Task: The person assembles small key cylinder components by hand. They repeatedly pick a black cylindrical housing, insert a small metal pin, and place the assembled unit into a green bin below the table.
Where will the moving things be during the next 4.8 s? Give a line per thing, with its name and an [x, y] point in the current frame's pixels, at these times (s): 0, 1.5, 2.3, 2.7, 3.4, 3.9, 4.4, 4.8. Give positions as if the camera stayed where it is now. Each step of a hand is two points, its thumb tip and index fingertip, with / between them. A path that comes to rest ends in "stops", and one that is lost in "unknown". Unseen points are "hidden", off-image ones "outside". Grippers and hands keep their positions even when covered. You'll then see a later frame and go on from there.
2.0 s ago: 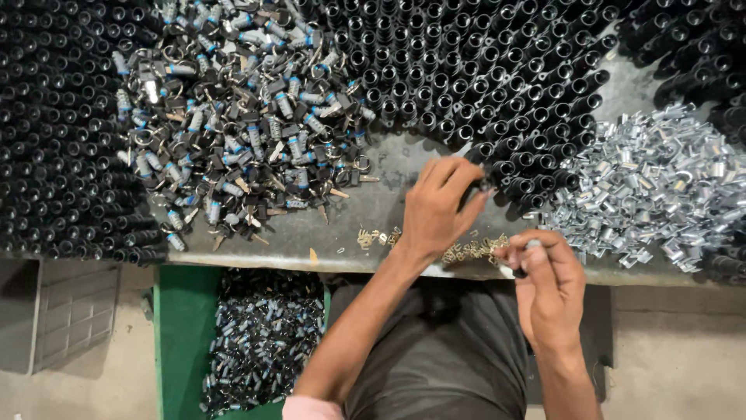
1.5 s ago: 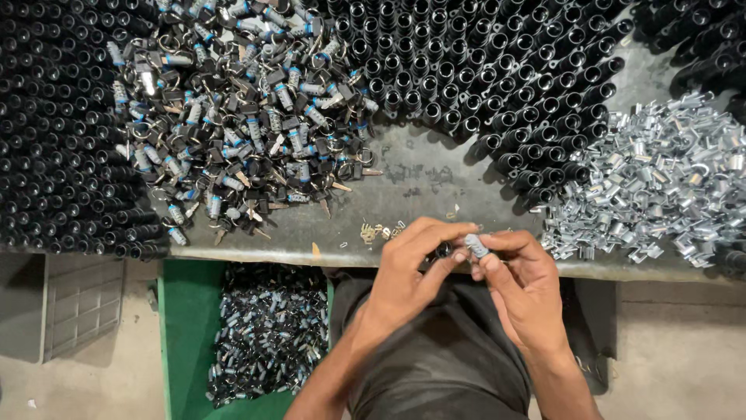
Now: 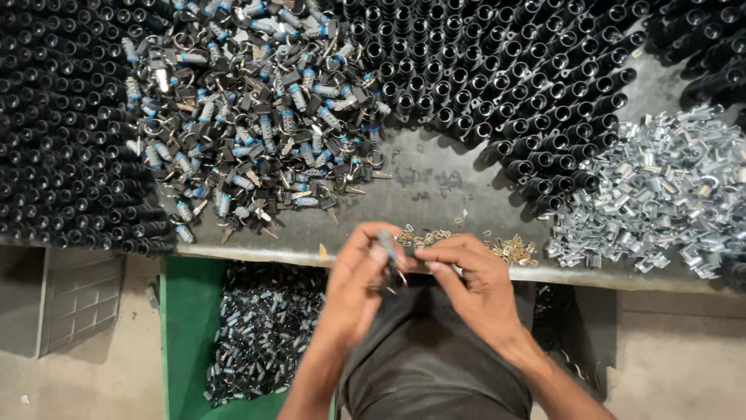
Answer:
grey lock cylinder with key: [387, 250] [546, 240] [460, 266] [491, 281] hidden hidden hidden hidden
black cylindrical housing: [444, 119] [456, 123] [445, 274] hidden hidden hidden hidden hidden
grey lock cylinder with key: [307, 202] [307, 202] [307, 202] [307, 202] [302, 210] [400, 254] [418, 259] [430, 263]
left hand: [375, 245]/[388, 233] [472, 139]/[462, 128] [448, 262]/[466, 244] [463, 299]/[479, 252] [298, 218]/[301, 204] [392, 258]/[396, 246] [409, 267]/[416, 256] [417, 267]/[428, 258]
right hand: [432, 267]/[425, 254] [546, 245]/[532, 234] [461, 275]/[476, 261] [475, 295]/[486, 278] [425, 279]/[422, 250] [444, 256]/[448, 247] [447, 259]/[450, 251] [451, 264]/[453, 253]

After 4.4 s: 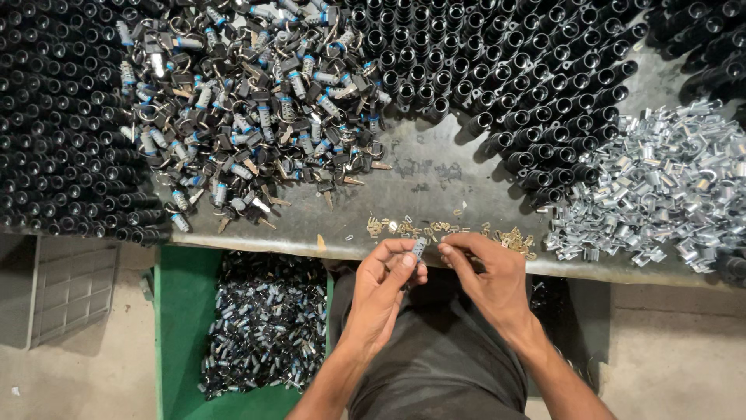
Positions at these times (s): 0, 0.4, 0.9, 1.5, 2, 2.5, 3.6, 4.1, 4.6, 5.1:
grey lock cylinder with key: [418, 249] [430, 252] [466, 251] [516, 219] [498, 264] [530, 283] hidden hidden hidden hidden
black cylindrical housing: [500, 141] [500, 141] [500, 141] [485, 197] [484, 259] hidden hidden hidden hidden hidden
grey lock cylinder with key: hidden hidden hidden hidden hidden hidden [375, 225] [428, 245] [446, 240] [509, 224]
left hand: [409, 258]/[416, 247] [417, 258]/[428, 250] [458, 258]/[462, 253] [492, 204]/[491, 184] [468, 257]/[490, 239] [482, 314]/[499, 245] [368, 220]/[388, 214] [415, 245]/[429, 239] [434, 250]/[442, 240] [447, 125]/[439, 118]
right hand: [446, 250]/[450, 242] [451, 255]/[453, 244] [472, 254]/[465, 240] [524, 237]/[511, 208] [482, 261]/[505, 256] [513, 289]/[512, 277] [457, 259]/[459, 255] [447, 253]/[450, 239] [458, 248]/[468, 237] [511, 228]/[494, 218]

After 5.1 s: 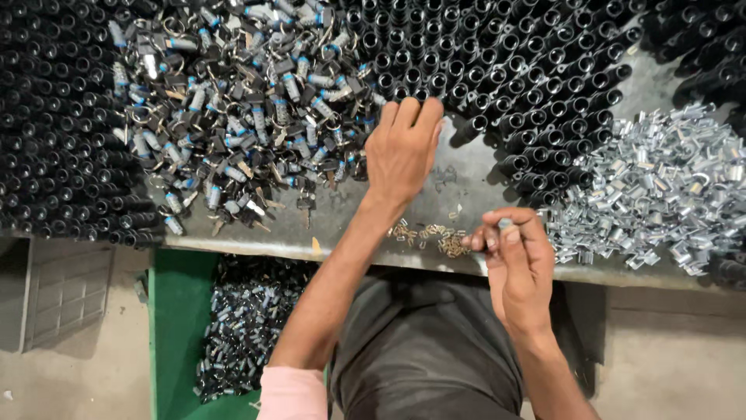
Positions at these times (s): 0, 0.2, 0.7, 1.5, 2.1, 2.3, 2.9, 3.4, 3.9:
grey lock cylinder with key: [504, 228] [480, 220] [446, 241] hidden hidden hidden hidden hidden hidden
black cylindrical housing: [432, 112] [444, 167] [424, 241] hidden hidden hidden hidden hidden hidden
grey lock cylinder with key: hidden hidden hidden [300, 194] [300, 195] [318, 206] [426, 248] [481, 242] [534, 237]
left hand: [441, 129]/[433, 121] [445, 169]/[438, 155] [435, 247]/[445, 225] [464, 331]/[469, 297] [310, 201]/[286, 193] [324, 209]/[324, 200] [417, 251]/[424, 246] [467, 249]/[470, 246] [484, 143]/[469, 123]
right hand: [505, 232]/[488, 222] [485, 226]/[470, 208] [456, 254]/[455, 238] [547, 329]/[539, 312] [423, 277]/[428, 266] [436, 272]/[438, 264] [440, 252]/[447, 244] [493, 257]/[502, 249] [544, 237]/[523, 228]

